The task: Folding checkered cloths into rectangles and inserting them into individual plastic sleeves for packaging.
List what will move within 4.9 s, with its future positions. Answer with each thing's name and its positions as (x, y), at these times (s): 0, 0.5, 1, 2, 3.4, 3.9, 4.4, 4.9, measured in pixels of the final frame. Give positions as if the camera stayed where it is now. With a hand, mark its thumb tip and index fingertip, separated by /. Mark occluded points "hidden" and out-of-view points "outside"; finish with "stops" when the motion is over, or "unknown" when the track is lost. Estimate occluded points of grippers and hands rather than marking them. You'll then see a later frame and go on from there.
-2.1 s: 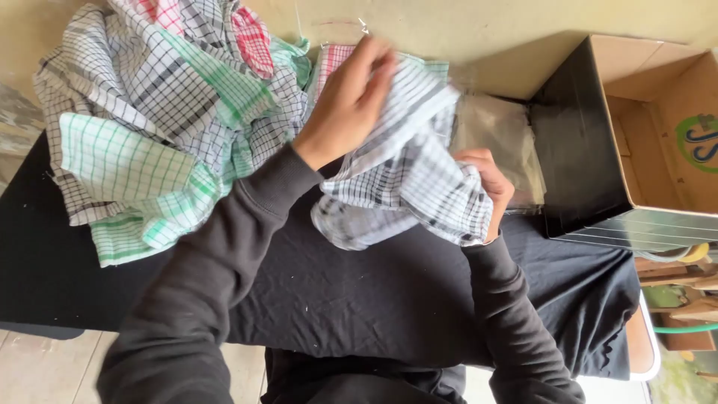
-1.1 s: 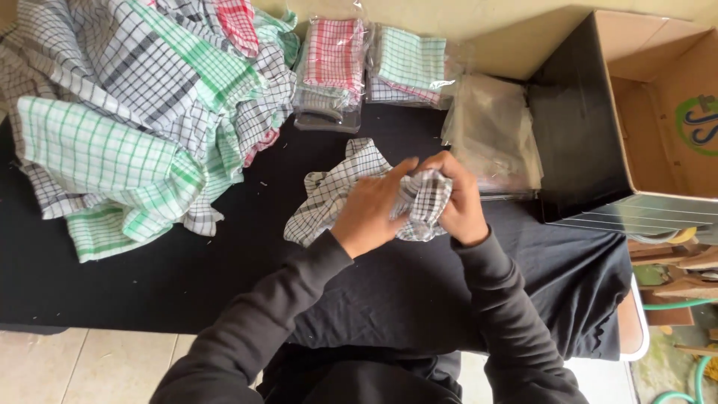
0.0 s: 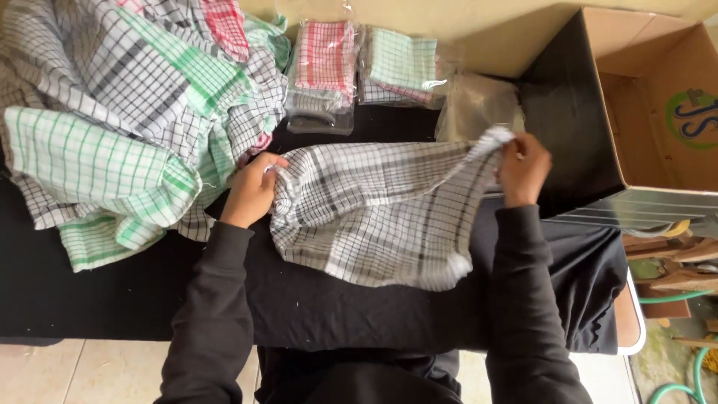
black-and-white checkered cloth: (381, 211) (369, 206) (364, 208) (370, 248) (357, 240) (356, 246) stops
left hand: (273, 178)/(286, 168) (263, 169)/(248, 141) (241, 174)/(238, 166) (246, 273)/(247, 226) (254, 150)/(261, 145) (249, 161)/(260, 155) (260, 162)/(249, 141) (263, 175)/(243, 148)
right hand: (506, 145)/(501, 137) (489, 150)/(499, 126) (466, 272)/(447, 268) (489, 333)/(475, 331) (461, 175)/(462, 165) (456, 242)/(453, 233) (451, 224)/(456, 225) (474, 225)/(467, 219)

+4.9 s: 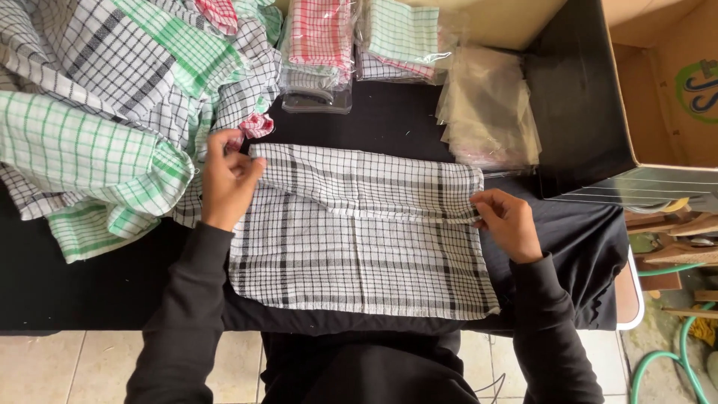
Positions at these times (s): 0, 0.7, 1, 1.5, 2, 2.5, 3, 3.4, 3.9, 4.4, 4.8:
black-and-white checkered cloth: (359, 231) (360, 233) (359, 235) (359, 232) (359, 233) (375, 208) (374, 203) (374, 206) stops
left hand: (260, 160)/(238, 132) (242, 188)/(231, 165) (246, 168)/(226, 157) (241, 149)/(240, 136) (247, 154)/(244, 138) (265, 120)/(265, 109) (266, 155)/(257, 122) (264, 201)/(245, 175) (275, 235)/(255, 205) (258, 259)/(235, 238) (278, 174)/(255, 173)
right hand: (479, 207)/(472, 201) (481, 225)/(470, 216) (480, 206)/(484, 185) (472, 185)/(484, 164) (472, 176)/(469, 167) (508, 156)/(504, 143) (488, 191)/(508, 153) (482, 209)/(483, 186) (484, 230)/(480, 222) (483, 288)/(480, 282) (495, 206)/(504, 189)

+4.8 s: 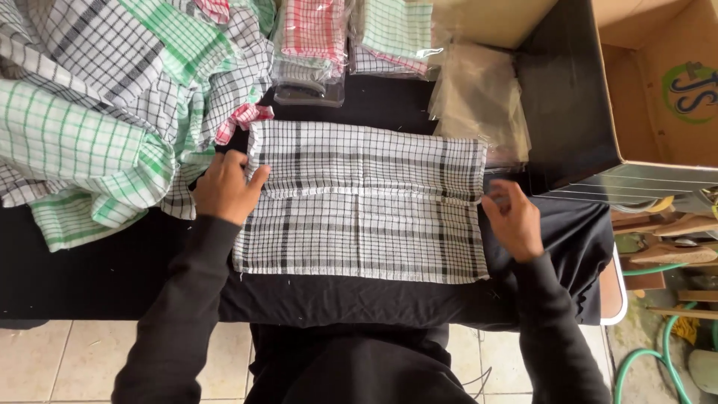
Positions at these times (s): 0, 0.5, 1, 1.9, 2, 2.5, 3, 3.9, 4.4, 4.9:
black-and-white checkered cloth: (361, 202) (361, 201) (362, 202) (361, 203) (361, 203) (361, 206) (363, 206) (360, 204) (361, 204) (362, 171)
left hand: (269, 165)/(245, 164) (256, 153)/(245, 144) (245, 162)/(234, 143) (253, 184)/(240, 152) (252, 184)/(241, 154) (242, 176)/(235, 150) (258, 157)/(258, 135) (277, 159)/(259, 123) (251, 275)/(256, 262) (251, 143)/(242, 142)
right hand: (485, 200)/(493, 184) (477, 200)/(479, 185) (479, 203)/(474, 195) (479, 209)/(474, 195) (478, 211)/(474, 196) (477, 212)/(473, 199) (474, 190)/(473, 174) (449, 181)/(463, 153) (472, 274)/(470, 267) (482, 168)/(489, 171)

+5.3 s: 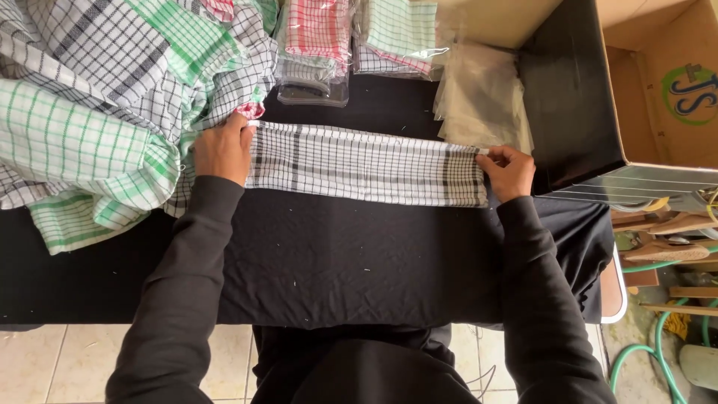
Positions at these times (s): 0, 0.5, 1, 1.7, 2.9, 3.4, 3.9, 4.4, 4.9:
black-and-white checkered cloth: (366, 165) (367, 164) (360, 163) (363, 161) (360, 161) (358, 160) (400, 164) (407, 158) (422, 165)
left hand: (251, 130)/(244, 132) (249, 133)/(239, 133) (280, 127)/(272, 123) (320, 133)/(324, 126) (295, 138)/(276, 117) (293, 113)/(285, 104) (404, 96)/(410, 81) (389, 200)/(398, 163) (371, 185)/(384, 157)
right hand: (478, 158)/(488, 155) (484, 160)/(492, 157) (432, 149)/(433, 142) (392, 156)/(386, 137) (377, 188)/(371, 152) (354, 181)/(346, 144) (417, 106)/(372, 111) (419, 135)/(421, 149) (460, 146)/(472, 145)

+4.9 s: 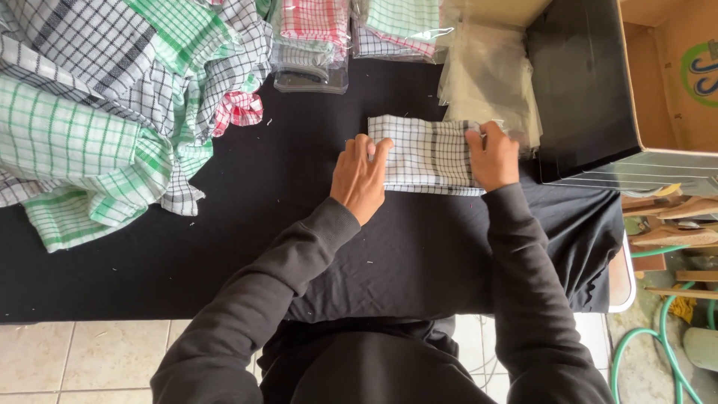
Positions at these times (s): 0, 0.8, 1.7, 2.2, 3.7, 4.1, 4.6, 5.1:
black-and-white checkered cloth: (426, 155) (428, 160) (406, 166) (405, 166) (415, 168) (426, 161) (443, 164) (442, 165)
left hand: (374, 177)/(387, 148) (376, 180)/(388, 161) (386, 175)/(382, 135) (373, 148)/(368, 118) (374, 183)/(374, 130) (410, 195)/(423, 147) (419, 192)/(432, 183) (412, 194)/(431, 186)
right hand: (466, 133)/(478, 132) (471, 166)/(486, 154) (422, 175)/(430, 141) (439, 166)/(437, 145) (387, 165)/(391, 136) (419, 142)/(414, 141) (455, 163)/(465, 164) (461, 165)/(466, 162)

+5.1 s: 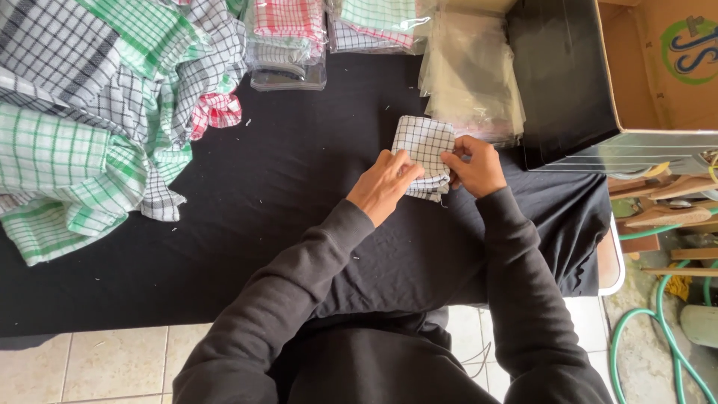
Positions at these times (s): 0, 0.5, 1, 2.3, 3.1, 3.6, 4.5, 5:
black-and-white checkered cloth: (424, 157) (418, 155) (418, 161) (377, 151) (376, 149) stops
clear plastic sleeve: hidden hidden hidden hidden (474, 74) (527, 17) (403, 111) (398, 61)
left hand: (395, 188)/(413, 179) (414, 209)/(425, 193) (403, 167)/(408, 155) (394, 143)/(404, 123) (364, 118)/(371, 101) (358, 113)/(366, 98) (370, 114)/(371, 108) (365, 106)/(360, 96)
right hand: (444, 156)/(449, 153) (412, 172)/(401, 143) (433, 152)/(428, 123) (364, 225)/(366, 184) (457, 95)/(460, 90) (519, 95)/(551, 52) (463, 83)/(465, 71) (398, 108)/(394, 96)

